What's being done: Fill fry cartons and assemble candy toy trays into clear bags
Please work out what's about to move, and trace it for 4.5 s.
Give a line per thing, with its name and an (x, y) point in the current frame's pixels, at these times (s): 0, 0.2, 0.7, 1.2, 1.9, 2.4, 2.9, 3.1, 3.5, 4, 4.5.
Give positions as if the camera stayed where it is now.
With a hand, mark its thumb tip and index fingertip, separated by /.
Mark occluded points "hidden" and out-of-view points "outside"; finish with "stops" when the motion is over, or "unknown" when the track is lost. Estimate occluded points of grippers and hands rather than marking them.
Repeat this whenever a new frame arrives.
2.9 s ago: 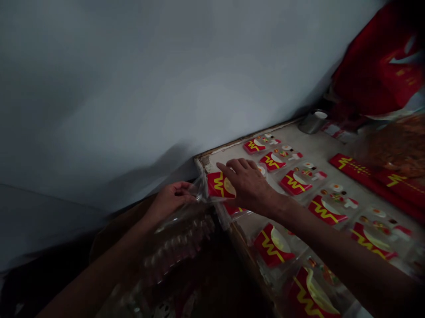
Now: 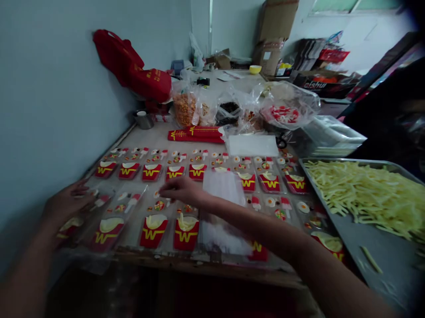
clear plastic bag: (72, 224) (66, 231) stops
stack of clear plastic bags: (224, 212) (224, 212) (224, 212) (222, 207) (224, 209) (219, 209) (237, 198) (242, 201) (247, 202) (251, 204) (242, 197)
left hand: (94, 189)/(88, 184) (137, 179)/(133, 177) (198, 175)/(196, 178) (198, 173)/(194, 183) (225, 193)/(208, 167) (232, 191)/(230, 186) (220, 178)/(216, 173) (230, 190)/(216, 179) (239, 190)/(226, 176) (237, 189)/(231, 195) outside
right hand: (158, 193)/(160, 193) (233, 173)/(231, 174) (246, 176)/(242, 174) (210, 165)/(208, 157) (243, 190)/(239, 171) (246, 181)/(241, 149) (257, 216)/(255, 212) (263, 214)/(267, 224) (288, 204)/(287, 211) (278, 240)/(271, 244) (129, 223)/(111, 222)

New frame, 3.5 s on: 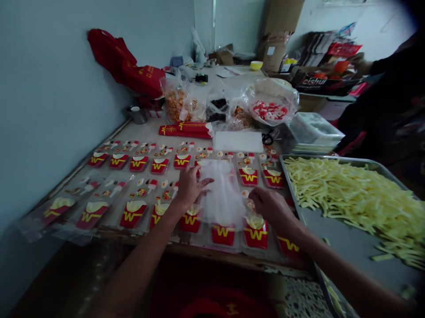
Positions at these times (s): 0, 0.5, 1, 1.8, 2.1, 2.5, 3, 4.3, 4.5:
candy toy tray with red fry carton: (136, 206) (136, 206) (136, 206) (119, 208) (115, 207) (121, 214) (145, 198) (147, 210) (159, 211)
clear plastic bag: hidden hidden (27, 287) (56, 296) (69, 289) (83, 288) (83, 290) (111, 268) (113, 260)
left hand: (211, 181)/(201, 168) (198, 178)/(197, 184) (30, 279)/(35, 284) (75, 271)/(66, 282) (85, 272)/(77, 280) (97, 265)/(97, 257) (110, 253)/(106, 260) (129, 253)/(126, 252) (130, 238)/(130, 231)
right hand: (251, 194)/(251, 201) (230, 224)/(228, 228) (107, 205)/(91, 203) (131, 211)/(98, 201) (128, 210)/(96, 196) (133, 220)/(106, 200) (151, 207)/(132, 182) (156, 218)/(134, 192) (165, 223)/(146, 198)

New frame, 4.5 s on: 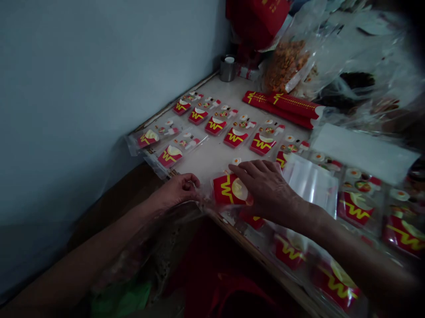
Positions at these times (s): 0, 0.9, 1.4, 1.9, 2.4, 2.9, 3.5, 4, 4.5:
candy toy tray with red fry carton: (237, 190) (253, 191) (259, 201) (256, 200) (248, 184) (249, 174) (243, 171) (175, 139) hidden
clear plastic bag: (186, 208) (204, 195) (208, 195) (224, 179) (237, 180) (245, 174) (244, 173) (172, 142) hidden
left hand: (204, 199)/(201, 190) (228, 185)/(220, 186) (241, 177)/(231, 178) (253, 186)/(254, 182) (243, 188)/(248, 175) (269, 192)/(269, 195) (282, 207)/(289, 209) (194, 159)/(189, 132) unknown
right hand: (237, 204)/(229, 169) (255, 207)/(257, 170) (268, 222)/(260, 183) (260, 214)/(259, 179) (249, 204)/(264, 174) (266, 212)/(290, 179) (284, 205)/(282, 207) (241, 150)/(238, 154) (316, 217)/(308, 215)

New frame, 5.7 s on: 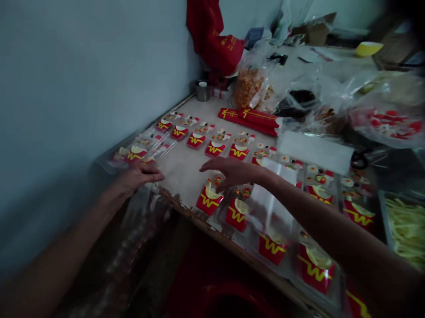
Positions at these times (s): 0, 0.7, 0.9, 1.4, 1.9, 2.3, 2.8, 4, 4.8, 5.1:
candy toy tray with red fry carton: (213, 192) (200, 165) (202, 167) (210, 192) (223, 190) (233, 185) (236, 180) (212, 187) (171, 159) (165, 168)
clear plastic bag: (143, 201) (143, 216) (150, 215) (164, 209) (196, 190) (224, 186) (233, 181) (213, 189) (169, 163) (162, 172)
left hand: (167, 178)/(163, 177) (160, 199)/(152, 199) (165, 205)/(157, 203) (178, 194)/(178, 184) (215, 179)/(219, 177) (218, 189)/(218, 185) (221, 175)/(221, 174) (231, 202)/(235, 199) (192, 164)/(191, 158) unknown
right hand: (213, 192)/(198, 174) (205, 178)/(189, 149) (206, 178)/(191, 150) (215, 204)/(198, 176) (220, 206)/(223, 177) (239, 210)/(246, 178) (253, 206)/(261, 179) (246, 197)/(247, 204) (233, 164)/(232, 161) (328, 175)/(322, 172)

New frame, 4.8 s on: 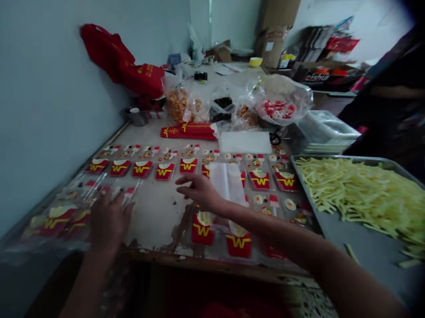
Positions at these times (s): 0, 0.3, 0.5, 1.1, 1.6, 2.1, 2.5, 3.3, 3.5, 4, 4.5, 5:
candy toy tray with red fry carton: (114, 201) (109, 215) stops
candy toy tray with red fry carton: (165, 166) (165, 166) (165, 166) (165, 166) (164, 168) (164, 169) (151, 169) (170, 188) (168, 191) (181, 204) (191, 208) (211, 199)
clear plastic bag: (113, 208) (106, 221) stops
clear plastic bag: hidden hidden (220, 193) (153, 240) (147, 228) (147, 223) (145, 231) (144, 239) (149, 237) (149, 248) (162, 229) (203, 202)
right hand: (176, 184)/(176, 180) (246, 165)/(244, 164) (246, 179)/(243, 173) (158, 179)/(154, 182) (174, 169)/(152, 169) (174, 174)/(148, 172) (160, 179)/(130, 163) (175, 197)/(151, 176) (175, 201)/(150, 180) (188, 216)/(162, 200) (194, 224)/(171, 197) (205, 211)/(208, 184)

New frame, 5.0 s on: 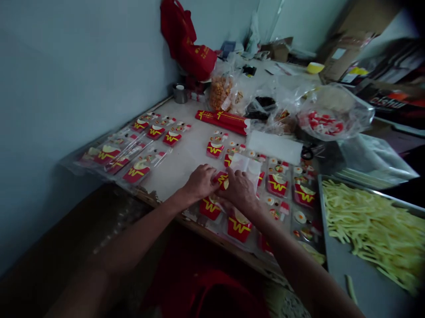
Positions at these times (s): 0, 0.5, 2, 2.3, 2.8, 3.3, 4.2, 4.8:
candy toy tray with red fry carton: (225, 182) (234, 184) (219, 179) (219, 182) (220, 183) (209, 184) (142, 165) (142, 165)
clear plastic bag: (218, 182) (228, 184) (218, 181) (219, 184) (221, 186) (213, 185) (139, 169) (139, 169)
clear plastic bag: hidden hidden hidden hidden hidden hidden (234, 184) (196, 176)
left hand: (215, 182)/(217, 174) (228, 177)/(229, 179) (220, 171)/(220, 172) (223, 173)/(222, 175) (219, 173)/(219, 174) (211, 194)/(225, 162) (243, 166)/(232, 165) (204, 154)/(204, 156)
right hand: (217, 190)/(227, 168) (232, 204)/(243, 180) (224, 183)/(226, 185) (220, 184)/(217, 184) (232, 188)/(230, 191) (228, 181)/(229, 184) (274, 163)/(271, 164) (199, 141)/(199, 144)

